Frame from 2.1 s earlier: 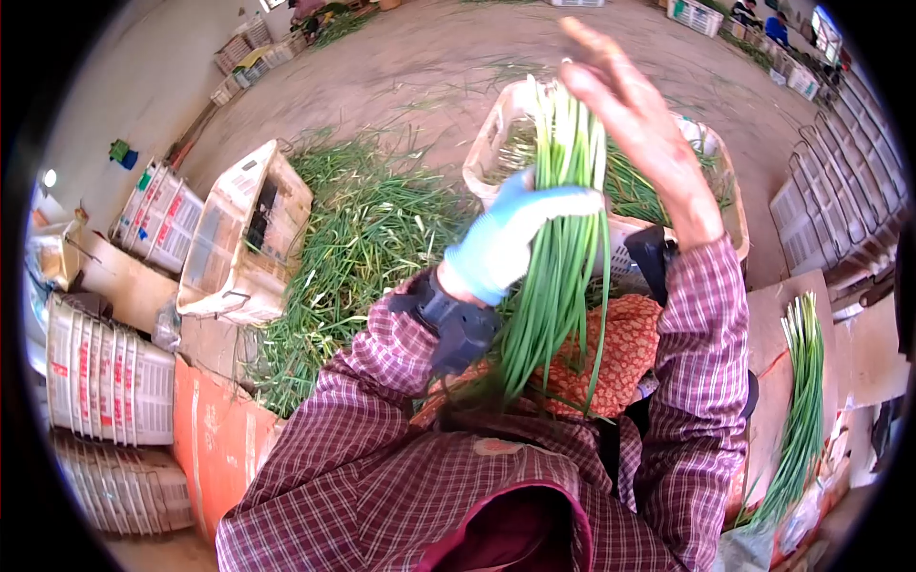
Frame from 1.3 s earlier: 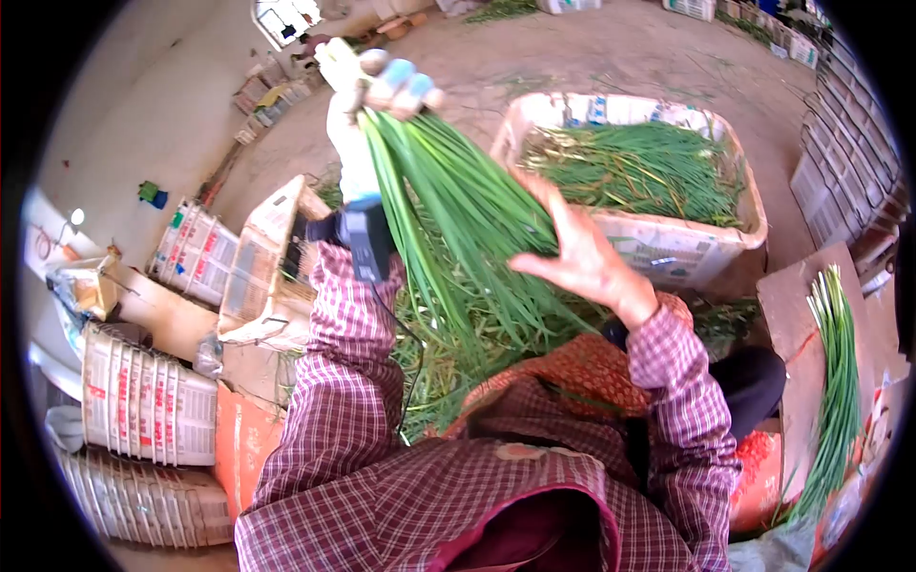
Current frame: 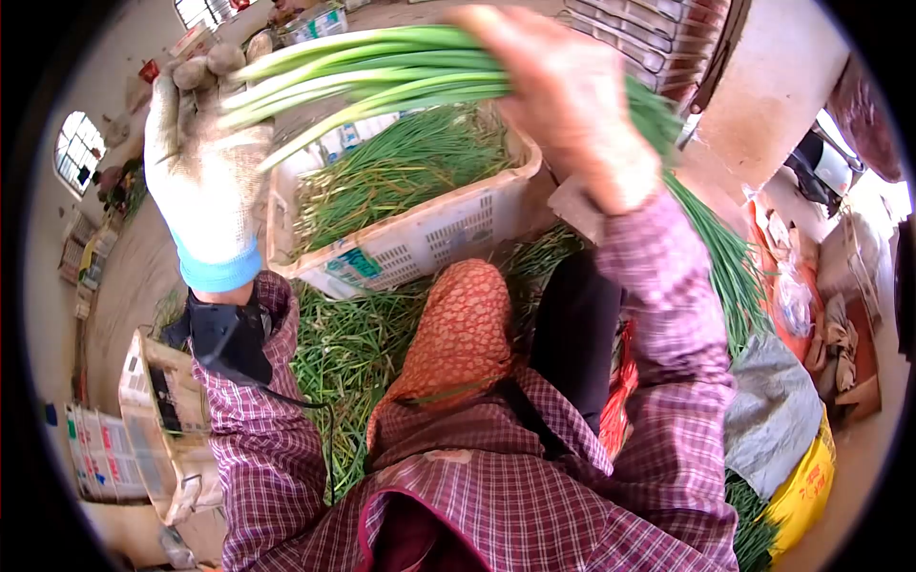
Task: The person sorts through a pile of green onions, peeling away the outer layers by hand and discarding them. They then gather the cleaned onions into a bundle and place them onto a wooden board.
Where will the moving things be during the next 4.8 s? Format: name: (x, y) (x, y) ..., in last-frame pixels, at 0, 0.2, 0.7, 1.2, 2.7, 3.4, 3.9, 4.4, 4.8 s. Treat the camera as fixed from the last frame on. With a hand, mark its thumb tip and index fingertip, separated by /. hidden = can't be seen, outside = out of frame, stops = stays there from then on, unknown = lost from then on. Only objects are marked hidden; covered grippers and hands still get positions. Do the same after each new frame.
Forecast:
bundle of peeled green onions: (479, 69) (684, 91) (688, 211) (663, 211) hidden hidden hidden hidden hidden
white plastic crate of green onions: (401, 193) (401, 193) (401, 193) (392, 182) (340, 181) (336, 179) (344, 174) (372, 180) (382, 185)
bunch of unpeeled green onions: hidden hidden hidden hidden (343, 148) (354, 164) (348, 150) (345, 51) (351, 47)
left hand: (168, 85)/(192, 78) (262, 80)/(283, 85) (418, 178)/(428, 171) (326, 233)/(326, 229) (299, 233)/(296, 234) (300, 237)/(297, 238) (300, 238)/(297, 238) (284, 249)/(268, 252) (302, 288)/(288, 294)
right hand: (504, 57)/(464, 23) (694, 95)/(675, 52) (661, 219)/(675, 175) (668, 217)/(670, 188) (312, 150)/(311, 139) (319, 196)/(325, 182) (310, 163)/(314, 152) (333, 13)/(331, 10) outside

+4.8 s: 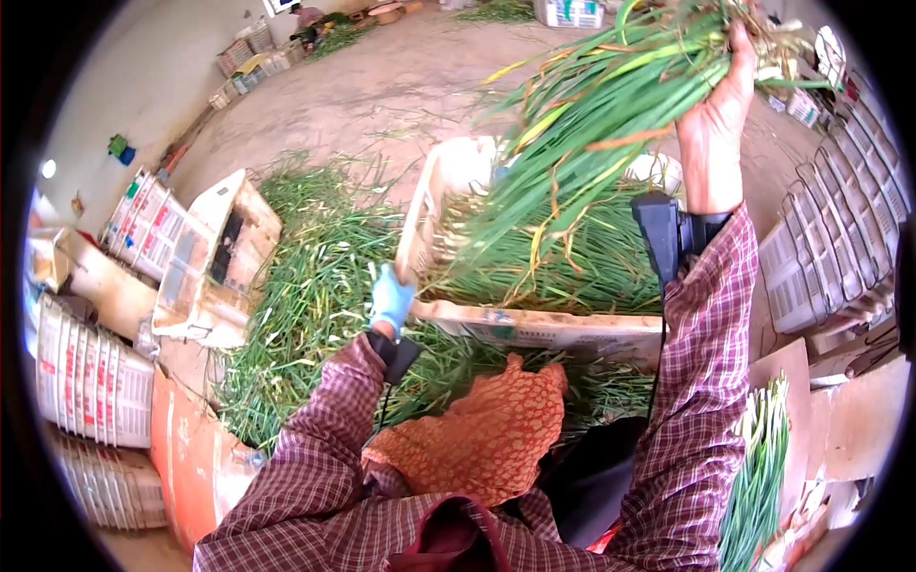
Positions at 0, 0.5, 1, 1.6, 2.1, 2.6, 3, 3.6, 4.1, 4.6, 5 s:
white plastic crate of green onions: (551, 250) (513, 274) stops
bunch of unpeeled green onions: (623, 100) (332, 340) (301, 378) (296, 385) (323, 390) (283, 380) (290, 366) (300, 382) (263, 370) (282, 370) (280, 371)
left hand: (410, 275)/(393, 269) (254, 263)/(290, 250) (316, 429)/(331, 410) (301, 445)/(323, 392) (318, 432)/(341, 395) (285, 420)/(293, 398) (305, 405)/(309, 384) (305, 422)/(321, 394) (263, 412)/(276, 401) (283, 418)/(306, 400) (281, 417)/(305, 408)
right hand: (735, 30)/(713, 9) (404, 191)/(335, 143) (291, 347)/(293, 283) (290, 385)/(296, 324) (369, 341)/(368, 306) (549, 221)/(550, 203) (312, 352)/(333, 285) (375, 322)/(372, 316) (514, 230)/(504, 223) (322, 303)/(338, 293) (613, 181)/(594, 171)

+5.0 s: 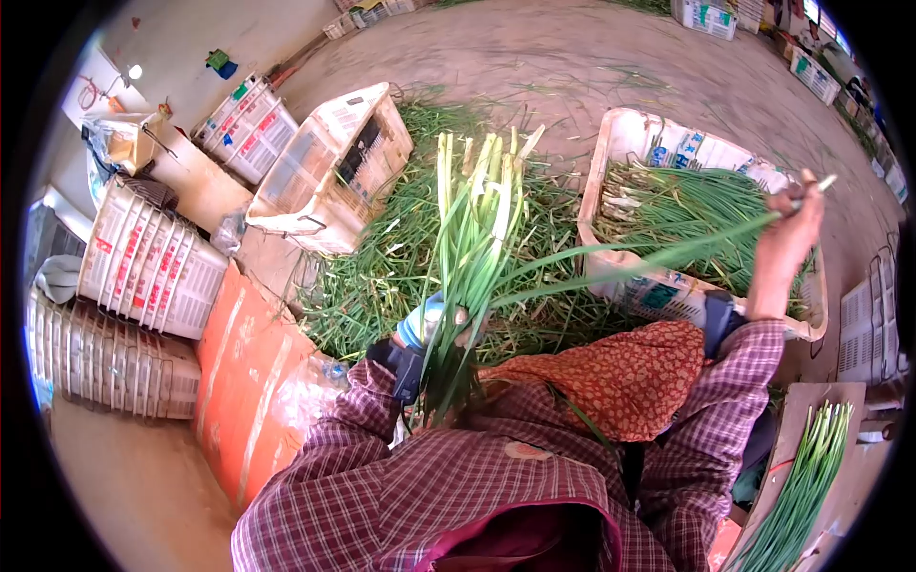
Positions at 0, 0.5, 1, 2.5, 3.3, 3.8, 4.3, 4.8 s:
bunch of unpeeled green onions: (469, 265) (491, 270) (420, 267) (513, 209) (487, 226) (497, 224) (513, 236) (438, 244)
handful of peeled green onions: (687, 250) (598, 231) (710, 182) (592, 295) (651, 246) (640, 234) (599, 238) (663, 230)
left hand: (457, 316)/(482, 314) (480, 324)/(494, 324) (421, 286)/(433, 295) (532, 233)/(537, 215) (499, 243)/(506, 250) (510, 265)/(530, 236) (522, 265)/(533, 256) (445, 236)/(451, 227)
right hand: (812, 182)/(801, 171) (559, 189)/(554, 199) (762, 140)/(745, 142) (562, 297)/(569, 293) (625, 216)/(632, 203) (666, 175)/(647, 174) (567, 186)/(568, 194) (696, 160)/(692, 163)

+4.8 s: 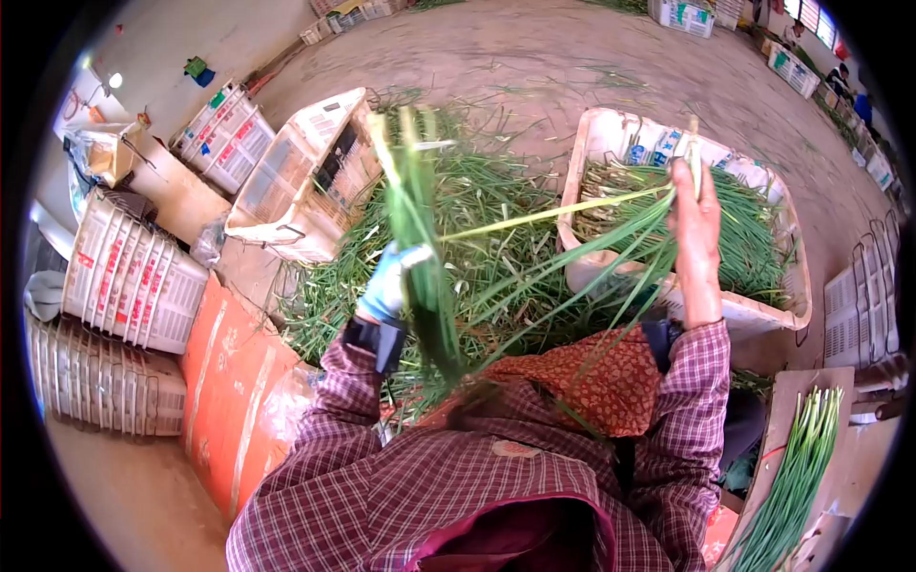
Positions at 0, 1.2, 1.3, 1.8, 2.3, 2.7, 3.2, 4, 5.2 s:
bunch of unpeeled green onions: (418, 250) (474, 254) (454, 262) (487, 261) (462, 266) (441, 272) (426, 268) (449, 252) (453, 260)
handful of peeled green onions: (644, 229) (653, 222) (693, 214) (566, 222) (574, 225) (610, 223) (655, 232) (567, 244) (551, 245)
left hand: (425, 242)/(431, 233) (480, 296)/(497, 260) (469, 286)/(479, 256) (503, 298)/(504, 274) (474, 289)/(478, 278) (456, 296)/(458, 286) (427, 261)/(440, 261) (467, 272)/(470, 270) (472, 262)/(477, 253)
right hand: (676, 158)/(672, 161) (698, 141)/(682, 146) (770, 154)/(758, 147) (518, 186)/(540, 178) (559, 193)/(568, 186) (569, 193)/(592, 176) (733, 162)/(711, 163) (536, 208)/(545, 189) (514, 225)/(520, 211)

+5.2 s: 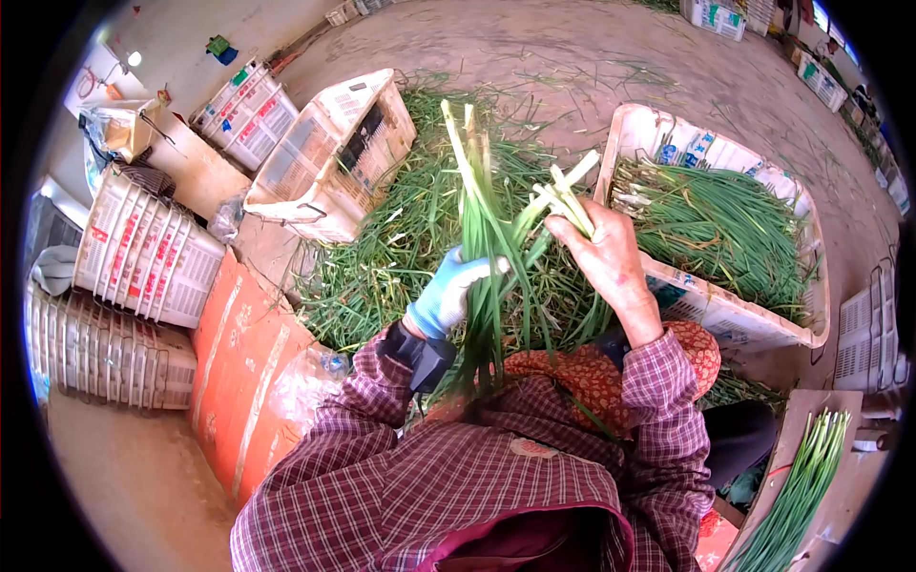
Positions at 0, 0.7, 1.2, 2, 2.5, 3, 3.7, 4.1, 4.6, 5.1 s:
bunch of unpeeled green onions: (484, 250) (493, 253) (494, 237) (504, 255) (504, 253) (486, 249) (516, 262) (471, 257) (500, 261) (502, 249)
handful of peeled green onions: (587, 243) (590, 262) (677, 217) (631, 254) (638, 253) (634, 255) (588, 267) (637, 269) (578, 262) (572, 274)
left hand: (504, 255)/(509, 245) (517, 271)/(524, 269) (503, 265)/(505, 249) (511, 269)/(522, 255) (514, 273)/(517, 258) (497, 253)/(508, 250) (532, 252)/(537, 257) (471, 251)/(478, 260) (508, 250)/(518, 257) (519, 220)/(525, 221)
right hand: (551, 219)/(557, 205) (565, 194)/(565, 194) (692, 154)/(688, 142) (620, 180)/(624, 169) (614, 190)/(635, 171) (682, 174)/(675, 171) (557, 206)/(567, 186) (640, 186)/(643, 173) (543, 200)/(548, 182) (566, 214)/(565, 206)

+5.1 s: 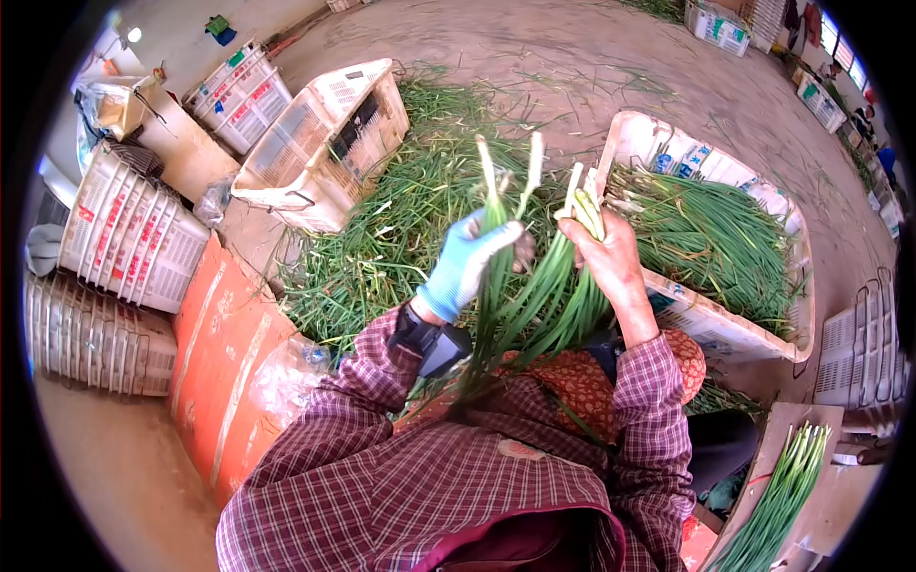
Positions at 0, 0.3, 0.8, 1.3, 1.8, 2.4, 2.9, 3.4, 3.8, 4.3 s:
bunch of unpeeled green onions: (497, 250) (485, 239) (520, 253) (502, 265) (497, 272) (525, 243) (504, 225) hidden hidden hidden
handful of peeled green onions: (565, 279) (602, 271) (574, 281) (557, 275) (603, 300) (585, 286) (567, 287) (583, 270) (585, 295) (600, 330)
left hand: (517, 223)/(521, 223) (509, 218)/(510, 218) (553, 246)/(553, 249) (531, 245)/(527, 261) (491, 271)/(491, 277) (544, 240)/(547, 231) (512, 227)/(511, 231) (459, 239)/(448, 193) (615, 310)/(620, 284) (645, 299)/(644, 293)
right hand: (563, 219)/(563, 211) (621, 209)/(618, 201) (547, 225)/(553, 213) (545, 242)/(552, 224) (581, 254)/(587, 236) (563, 221)/(567, 211) (554, 237)/(558, 229) (577, 216)/(574, 211) (594, 218)/(624, 183) (649, 224)/(694, 159)

